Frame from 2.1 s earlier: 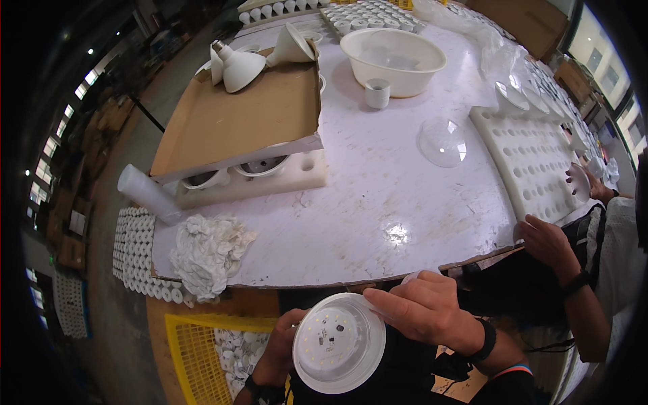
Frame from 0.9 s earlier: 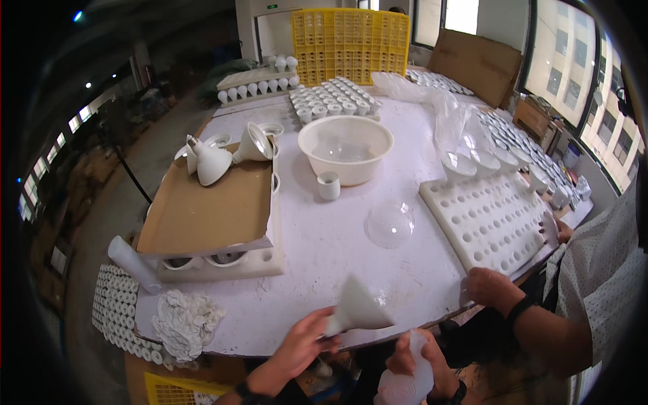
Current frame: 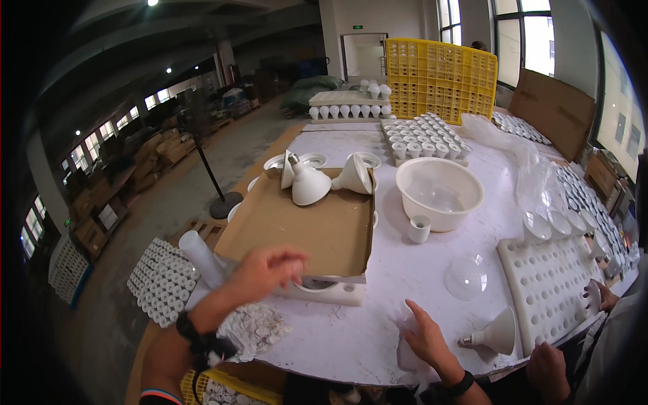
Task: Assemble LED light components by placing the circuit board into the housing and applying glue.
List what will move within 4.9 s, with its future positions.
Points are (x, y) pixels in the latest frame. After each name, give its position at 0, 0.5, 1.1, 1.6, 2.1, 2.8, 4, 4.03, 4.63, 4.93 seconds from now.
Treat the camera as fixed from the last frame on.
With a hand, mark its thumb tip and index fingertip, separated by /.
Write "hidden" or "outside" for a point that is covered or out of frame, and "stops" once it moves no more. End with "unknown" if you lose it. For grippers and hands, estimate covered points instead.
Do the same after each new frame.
white LED lamp housing: (308, 182) (311, 185) (296, 195) outside (357, 403) outside outside outside outside hidden
left hand: (299, 267)/(307, 258) (296, 180)/(304, 170) (268, 215)/(262, 205) outside (339, 391)/(350, 387) (351, 385)/(365, 392) outside outside outside outside/(360, 400)
right hand: (403, 334)/(411, 301) (403, 330)/(414, 304) (415, 347)/(419, 331) outside/(347, 398) outside/(368, 400) (380, 387)/(363, 389) (387, 398)/(371, 398) (390, 398)/(374, 397) (464, 306)/(463, 302) (463, 200)/(464, 196)

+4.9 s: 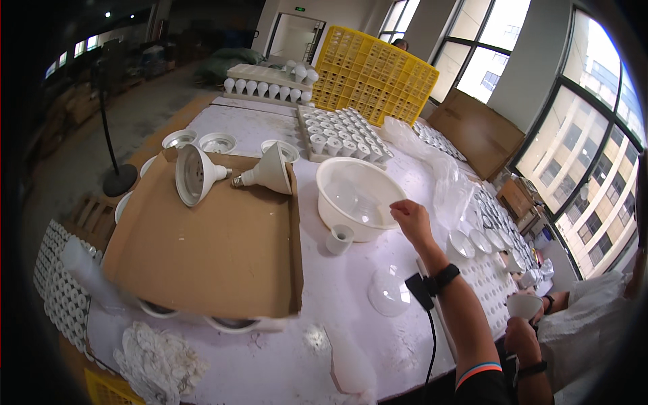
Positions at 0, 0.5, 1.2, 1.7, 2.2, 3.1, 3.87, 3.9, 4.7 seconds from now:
clear round plastic lens: hidden (349, 196) (363, 177) outside outside outside outside outside outside
left hand: outside outside/(290, 403) outside outside outside outside outside outside outside
right hand: (391, 212)/(391, 207) (347, 199)/(355, 195) (385, 182)/(381, 183) outside outside outside outside outside outside

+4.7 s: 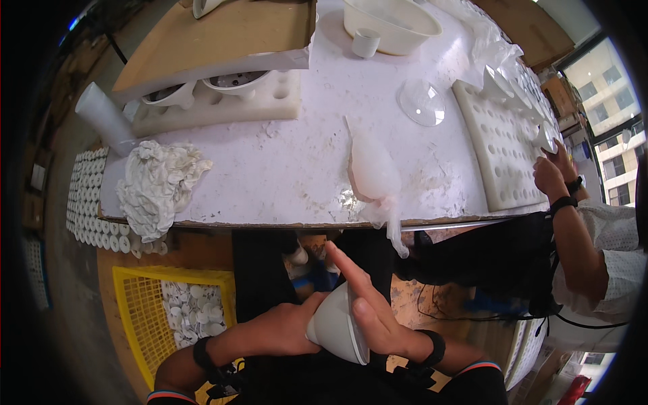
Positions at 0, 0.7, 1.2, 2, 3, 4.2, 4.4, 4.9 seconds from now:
white LED lamp housing: (339, 323) (321, 293) (286, 266) (289, 265) (388, 238) (422, 165) (405, 147) (274, 196)
clear round plastic lens: (359, 322) (336, 292) (292, 247) (297, 251) (409, 232) (454, 151) (454, 150) (462, 170)
left hand: (325, 344)/(330, 297) (306, 302)/(305, 258) (272, 282)/(298, 295) (294, 297)/(268, 250) (368, 274)/(378, 196) (406, 193)/(408, 128) (401, 185)/(391, 121) (297, 246)/(277, 205)
right hand: (359, 302)/(335, 254) (333, 256)/(313, 248) (327, 276)/(320, 243) (340, 276)/(332, 252) (423, 272)/(416, 245) (445, 214)/(452, 199) (439, 179)/(453, 156) (422, 170)/(436, 151)

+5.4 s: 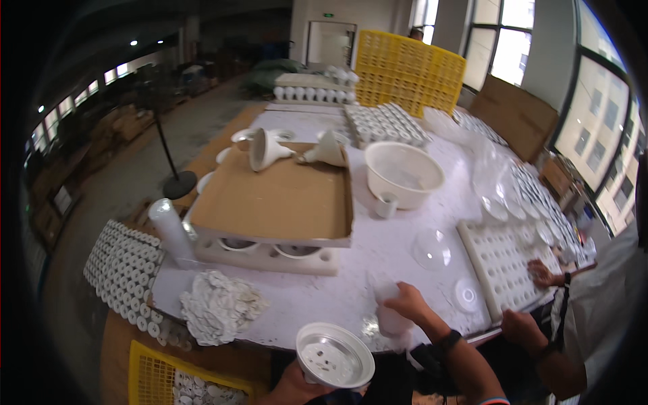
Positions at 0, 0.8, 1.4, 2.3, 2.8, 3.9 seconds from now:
white LED lamp housing: (334, 355) (339, 351) (351, 396) (357, 403) (340, 402) (338, 392)
translucent glue piping bag: (391, 309) (401, 327) (412, 349) (414, 352) (418, 348) (427, 349)
left hand: (338, 383)/(329, 354) (321, 362)/(328, 351) (325, 376)/(340, 380) (331, 390)/(347, 388) (321, 382)/(337, 378) (336, 367)/(355, 357)
right hand: (384, 303)/(394, 288) (392, 319)/(396, 298) (391, 361)/(393, 340) (389, 367)/(389, 350) (395, 364)/(393, 353) (404, 365)/(412, 343)

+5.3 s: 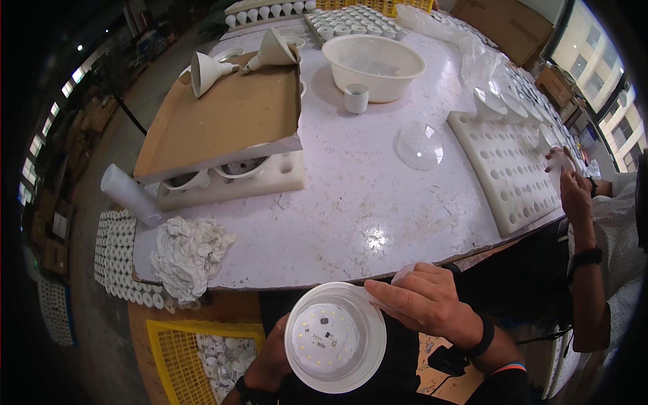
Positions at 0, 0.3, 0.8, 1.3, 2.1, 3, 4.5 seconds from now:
white LED lamp housing: (335, 337) (327, 332) (330, 328) (321, 325) (315, 329) (393, 234) (475, 189)
white LED lamp housing: (208, 73) (208, 73) (208, 73) (208, 73) (208, 73) (208, 73) (184, 88)
translucent glue piping bag: (405, 279) (407, 280) (411, 278) (416, 275) (419, 283) hidden (395, 208)
left hand: (314, 312)/(334, 301) (302, 308)/(329, 292) (290, 301)/(314, 292) (286, 316)/(296, 297) (273, 311)/(290, 301) (344, 258)/(348, 234) (213, 84)/(211, 79)
right hand: (376, 301)/(372, 282) (379, 302)/(376, 284) (384, 300)/(382, 286) (388, 296)/(384, 289) (388, 312)/(386, 306) (384, 213)/(388, 187) (395, 211)/(398, 182)

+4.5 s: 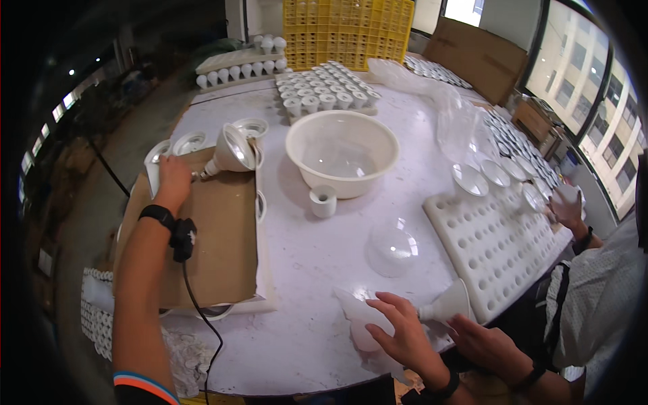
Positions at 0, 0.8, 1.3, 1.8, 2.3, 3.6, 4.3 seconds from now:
white LED lamp housing: (157, 176) outside (321, 404) outside (327, 396) outside (334, 400)
left hand: (184, 176)/(183, 169) outside/(297, 402) (301, 393)/(317, 388) (317, 382)/(331, 384) (296, 385)/(316, 377) outside/(341, 399) outside/(326, 396)
right hand: (369, 329)/(372, 302) outside (349, 388)/(339, 381) (338, 376)/(324, 382) (350, 376)/(336, 375) (353, 404)/(348, 401) (383, 262)/(395, 217)

